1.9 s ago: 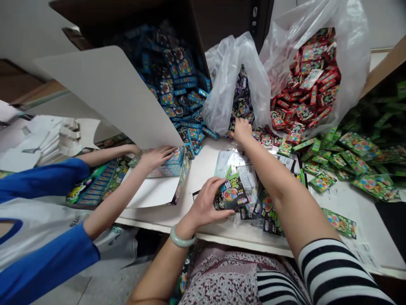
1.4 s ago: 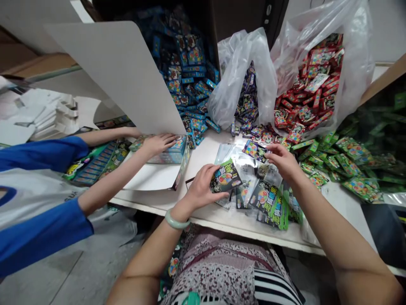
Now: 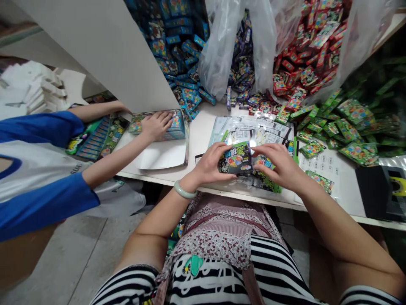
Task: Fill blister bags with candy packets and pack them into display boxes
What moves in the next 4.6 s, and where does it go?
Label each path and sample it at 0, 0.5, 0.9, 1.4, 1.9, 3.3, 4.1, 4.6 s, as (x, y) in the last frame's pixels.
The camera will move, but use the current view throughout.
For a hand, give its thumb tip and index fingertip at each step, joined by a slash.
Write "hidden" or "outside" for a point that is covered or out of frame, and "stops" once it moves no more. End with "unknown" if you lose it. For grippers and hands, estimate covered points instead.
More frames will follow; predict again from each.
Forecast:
black and green printed blister bag: (236, 160) (227, 157) (222, 151) (198, 144) (208, 149) (241, 166) (239, 163) (245, 189)
blue candy packet: hidden hidden hidden hidden (252, 126) (265, 166) hidden hidden
left hand: (236, 177)/(234, 147) (227, 174)/(224, 146) (226, 167)/(219, 141) (203, 155)/(195, 138) (214, 158)/(206, 139) (237, 184)/(242, 154) (244, 175)/(239, 148) (242, 176)/(243, 162)
right hand: (256, 165)/(249, 145) (239, 147)/(232, 138) (242, 122)/(239, 118) (207, 102)/(208, 100) (254, 131)/(253, 128) (270, 178)/(257, 159) (252, 166)/(253, 155) (259, 175)/(262, 167)

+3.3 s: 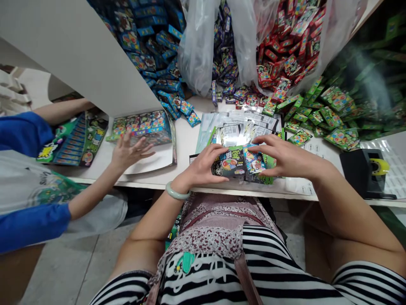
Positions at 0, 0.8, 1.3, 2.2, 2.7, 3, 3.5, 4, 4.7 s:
black and green printed blister bag: (230, 162) (228, 160) (236, 185) (231, 189) (232, 189) (232, 192) (233, 186) (235, 185) (237, 188)
left hand: (227, 181)/(230, 150) (234, 171)/(226, 144) (231, 172)/(232, 157) (233, 163)/(230, 159) (232, 162)/(228, 163) (230, 172)/(230, 168) (227, 164)/(223, 160) (228, 162)/(227, 160) (234, 165)/(233, 164)
right hand: (259, 171)/(245, 153) (241, 161)/(241, 150) (249, 169)/(251, 161) (239, 165)/(245, 160) (238, 164)/(245, 164) (243, 170)/(247, 170) (299, 148)/(293, 145) (317, 150)/(313, 149) (237, 161)/(243, 161)

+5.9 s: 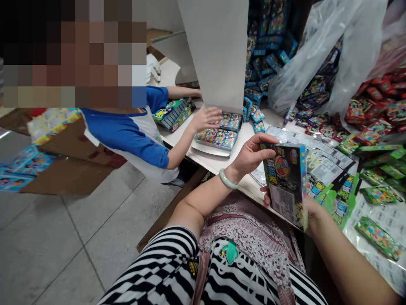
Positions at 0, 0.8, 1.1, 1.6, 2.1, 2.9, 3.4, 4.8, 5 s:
black and green printed blister bag: (285, 184) (268, 171) (270, 173) (265, 176) (258, 173) (253, 147) (236, 136) (213, 120) (214, 121)
stack of filled candy blister packs: (217, 138) (220, 139) (220, 138) (216, 143) (216, 143) (212, 143) (208, 142) (208, 139) (208, 138)
left hand: (278, 146)/(274, 143) (220, 139)/(218, 133) (217, 148)/(218, 131) (218, 146)/(218, 133) (215, 146)/(215, 133) (203, 145)/(211, 134) (208, 146)/(212, 130) (209, 134)/(215, 135) (208, 135)/(213, 132)
right hand: (279, 186)/(271, 194) (276, 173)/(273, 170) (277, 175)/(274, 173) (273, 177)/(272, 177) (265, 175)/(266, 174) (261, 155)/(264, 152) (246, 141)/(248, 140) (224, 118)/(226, 116) (220, 129)/(226, 119)

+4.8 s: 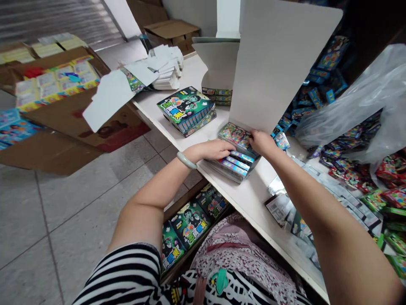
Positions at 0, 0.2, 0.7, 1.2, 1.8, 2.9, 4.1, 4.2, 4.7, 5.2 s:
black and green printed blister bag: (236, 136) (236, 136) (231, 139) (235, 146) (232, 145) hidden hidden hidden hidden hidden
stack of filled candy blister packs: (235, 141) (235, 141) (233, 143) (235, 149) stops
black and green printed blister bag: hidden hidden hidden hidden hidden (287, 211) (373, 240) (369, 246) (329, 214) (332, 231)
left hand: (232, 153)/(237, 155) (232, 155)/(235, 151) (226, 157)/(229, 149) (225, 158)/(229, 151) (227, 152)/(230, 139) (247, 157)/(252, 144) (360, 236)/(374, 234) (356, 239)/(372, 238) (327, 211)/(333, 200) (313, 237)/(310, 222)
right hand: (248, 138)/(249, 134) (241, 147)/(248, 137) (233, 153)/(244, 134) (236, 149)/(239, 136) (240, 149)/(239, 141) (283, 192)/(277, 183) (394, 258)/(394, 265) (394, 264)/(379, 260) (388, 251)/(390, 224) (348, 245)/(341, 233)

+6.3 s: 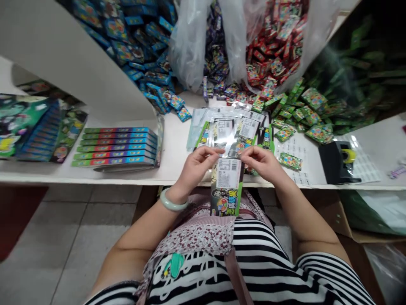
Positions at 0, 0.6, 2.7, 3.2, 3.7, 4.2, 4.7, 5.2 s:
black and green printed blister bag: (226, 186) (227, 185) hidden (221, 182) (225, 186) (225, 185) (225, 186) (209, 160)

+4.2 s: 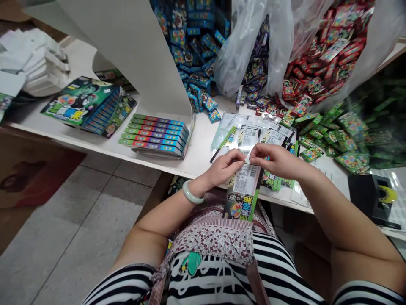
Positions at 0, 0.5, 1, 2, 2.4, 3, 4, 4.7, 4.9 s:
black and green printed blister bag: (243, 191) (243, 192) (231, 163) (245, 159) (238, 156) (243, 164) (237, 152) stops
green candy packet: hidden hidden (311, 153) (274, 156) (272, 154) (267, 169) hidden hidden hidden
red candy packet: hidden hidden hidden hidden hidden hidden (301, 106) (270, 148) (267, 146)
left hand: (244, 162)/(243, 164) (248, 167)/(242, 162) (221, 140)/(218, 134) (235, 171)/(244, 142) (230, 171)/(236, 141) (234, 178)/(239, 145) (230, 166)/(231, 135) stops
right hand: (250, 161)/(252, 162) (245, 163)/(247, 161) (314, 148)/(313, 145) (283, 162)/(286, 156) (270, 163)/(271, 141) (264, 181)/(261, 154) (294, 111)/(303, 99) (277, 153)/(280, 149) (275, 163)/(274, 150)

